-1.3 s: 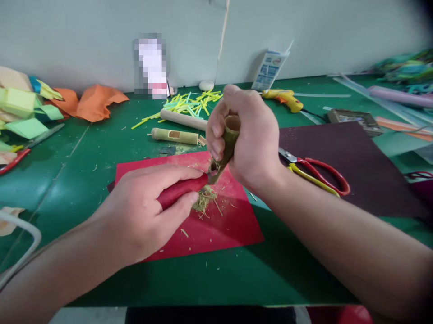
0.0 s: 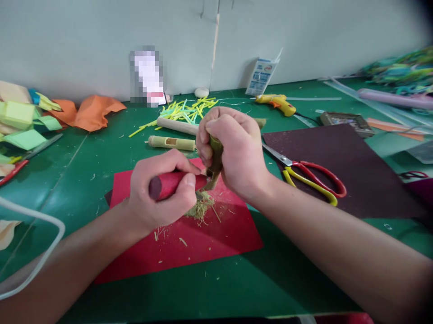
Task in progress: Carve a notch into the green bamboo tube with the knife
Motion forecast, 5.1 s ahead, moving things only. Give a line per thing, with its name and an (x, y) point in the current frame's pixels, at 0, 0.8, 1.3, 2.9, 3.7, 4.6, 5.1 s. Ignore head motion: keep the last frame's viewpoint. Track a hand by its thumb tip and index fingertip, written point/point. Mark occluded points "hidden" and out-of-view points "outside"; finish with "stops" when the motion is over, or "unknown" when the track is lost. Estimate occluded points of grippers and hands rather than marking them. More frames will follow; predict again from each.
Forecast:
red-handled carving knife: (177, 184) (178, 197) (161, 187) (165, 230) (166, 204) (174, 208) (153, 192)
left hand: (191, 178)/(200, 181) (196, 194)/(207, 194) (181, 178)/(197, 176) (193, 212)/(196, 201) (179, 195)/(190, 195) (202, 212)/(196, 193) (185, 190)/(185, 174)
right hand: (205, 120)/(222, 142) (201, 127)/(217, 152) (198, 127)/(216, 154) (195, 121)/(215, 158) (196, 123)/(220, 158) (195, 126)/(215, 160) (198, 134)/(193, 136)

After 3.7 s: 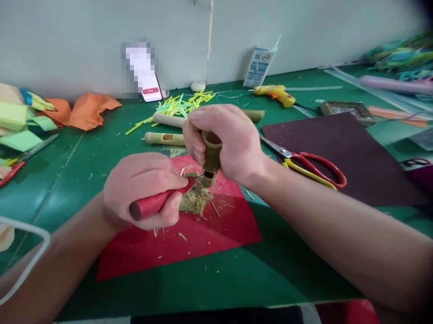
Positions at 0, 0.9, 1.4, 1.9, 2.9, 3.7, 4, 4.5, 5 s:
green bamboo tube: (212, 158) (211, 155) (211, 156) (218, 144) (211, 162) (210, 164) (207, 167) (207, 164) (208, 168)
red-handled carving knife: (161, 200) (167, 203) (144, 187) (147, 175) (152, 156) (160, 182) (167, 185) (168, 200) (169, 211)
left hand: (174, 190)/(185, 189) (196, 206)/(190, 187) (177, 183)/(177, 167) unknown
right hand: (187, 115)/(214, 150) (187, 118)/(208, 152) (190, 126)/(184, 127) (213, 103)/(202, 92) (205, 118)/(202, 124) (206, 118)/(200, 124) (199, 118)/(200, 127) (198, 117)/(204, 133) (199, 126)/(201, 137)

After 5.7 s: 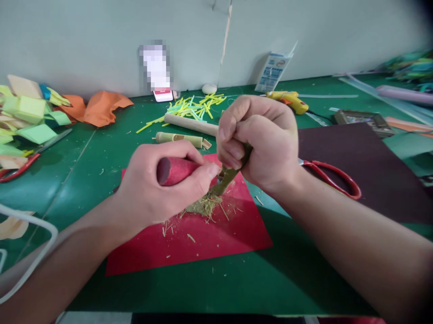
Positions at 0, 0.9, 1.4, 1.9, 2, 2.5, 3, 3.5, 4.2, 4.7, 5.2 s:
green bamboo tube: (231, 169) (225, 181) (225, 183) (227, 183) (229, 179) (237, 151) (232, 163) (234, 172) (236, 171) (235, 173) (234, 173)
red-handled carving knife: (184, 171) (187, 198) (183, 166) (182, 178) (184, 187) (182, 195) (181, 194) (184, 197) (178, 194) (181, 195) (188, 199)
left hand: (214, 167)/(207, 177) (205, 199)/(217, 195) (191, 159)/(189, 159) (184, 169)/(194, 171) (183, 181)/(202, 182) (187, 203)/(200, 188) (190, 204)/(198, 192) (192, 206)/(202, 194) (184, 203)/(200, 187) (190, 206)/(201, 191) (197, 207)/(208, 194)
right hand: (226, 128)/(232, 139) (221, 159)/(233, 164) (229, 154)/(238, 161) (229, 159)/(236, 166) (224, 163)/(233, 169) (214, 163)/(234, 166) (209, 150)/(240, 164) (201, 145)/(232, 164) (211, 148)/(241, 166) (201, 151)/(233, 169) (209, 141)/(246, 175)

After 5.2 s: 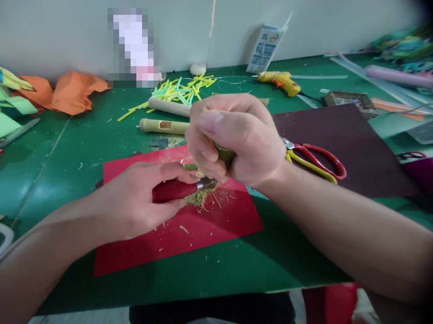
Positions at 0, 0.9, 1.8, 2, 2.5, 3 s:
red-handled carving knife: (177, 189) (170, 186) (178, 188) (177, 186) (166, 193) (173, 198)
left hand: (186, 197)/(198, 183) (178, 196)/(190, 179) (190, 195)/(199, 186) (188, 191)/(192, 187) (173, 201)/(187, 182) (180, 205)/(195, 188)
right hand: (192, 116)/(239, 157) (186, 126)/(236, 150) (188, 124)/(238, 156) (185, 126)/(241, 151) (175, 115)/(230, 149) (189, 124)/(238, 150)

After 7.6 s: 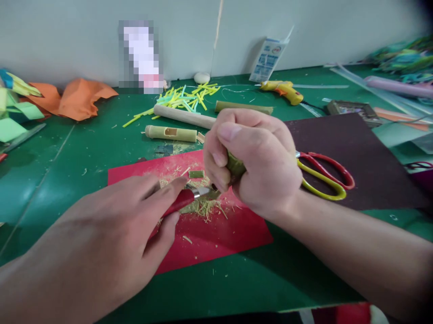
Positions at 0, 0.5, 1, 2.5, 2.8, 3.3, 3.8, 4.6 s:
green bamboo tube: (233, 167) (231, 167) (219, 169) (238, 163) (242, 155) (255, 156) (249, 158) (249, 157)
red-handled carving knife: (178, 202) (185, 209) (190, 203) (182, 199) (187, 196) (193, 202) stops
left hand: (172, 212)/(186, 185) (180, 217)/(194, 188) (183, 215)/(193, 187) (184, 200)/(206, 187) (181, 200)/(206, 184) (188, 208)/(210, 190) (192, 206)/(214, 187) (186, 210)/(213, 190)
right hand: (207, 119)/(236, 159) (219, 117)/(243, 153) (204, 125)/(231, 155) (217, 130)/(253, 163) (223, 105)/(235, 154) (213, 115)/(247, 168) (215, 129)/(251, 169) (218, 116)/(247, 165)

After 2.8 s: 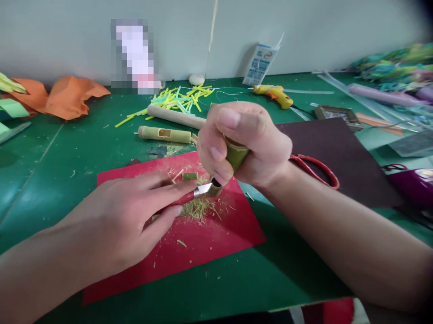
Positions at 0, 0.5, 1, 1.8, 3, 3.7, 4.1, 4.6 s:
green bamboo tube: (232, 159) (244, 160) (239, 163) (239, 162) (240, 160) (241, 160) (237, 158) (234, 159)
red-handled carving knife: (180, 199) (186, 205) (182, 207) stops
left hand: (173, 203)/(199, 187) (181, 210)/(203, 192) (185, 209)/(207, 189) (178, 213)/(206, 192) (177, 210)/(203, 191) (177, 207)/(206, 189) (179, 212)/(207, 191) (184, 211)/(207, 187)
right hand: (213, 110)/(225, 158) (204, 120)/(238, 172) (206, 134)/(241, 173) (208, 120)/(237, 169) (212, 118)/(234, 169) (214, 112)/(237, 163) (212, 112)/(230, 162) (211, 114)/(235, 167)

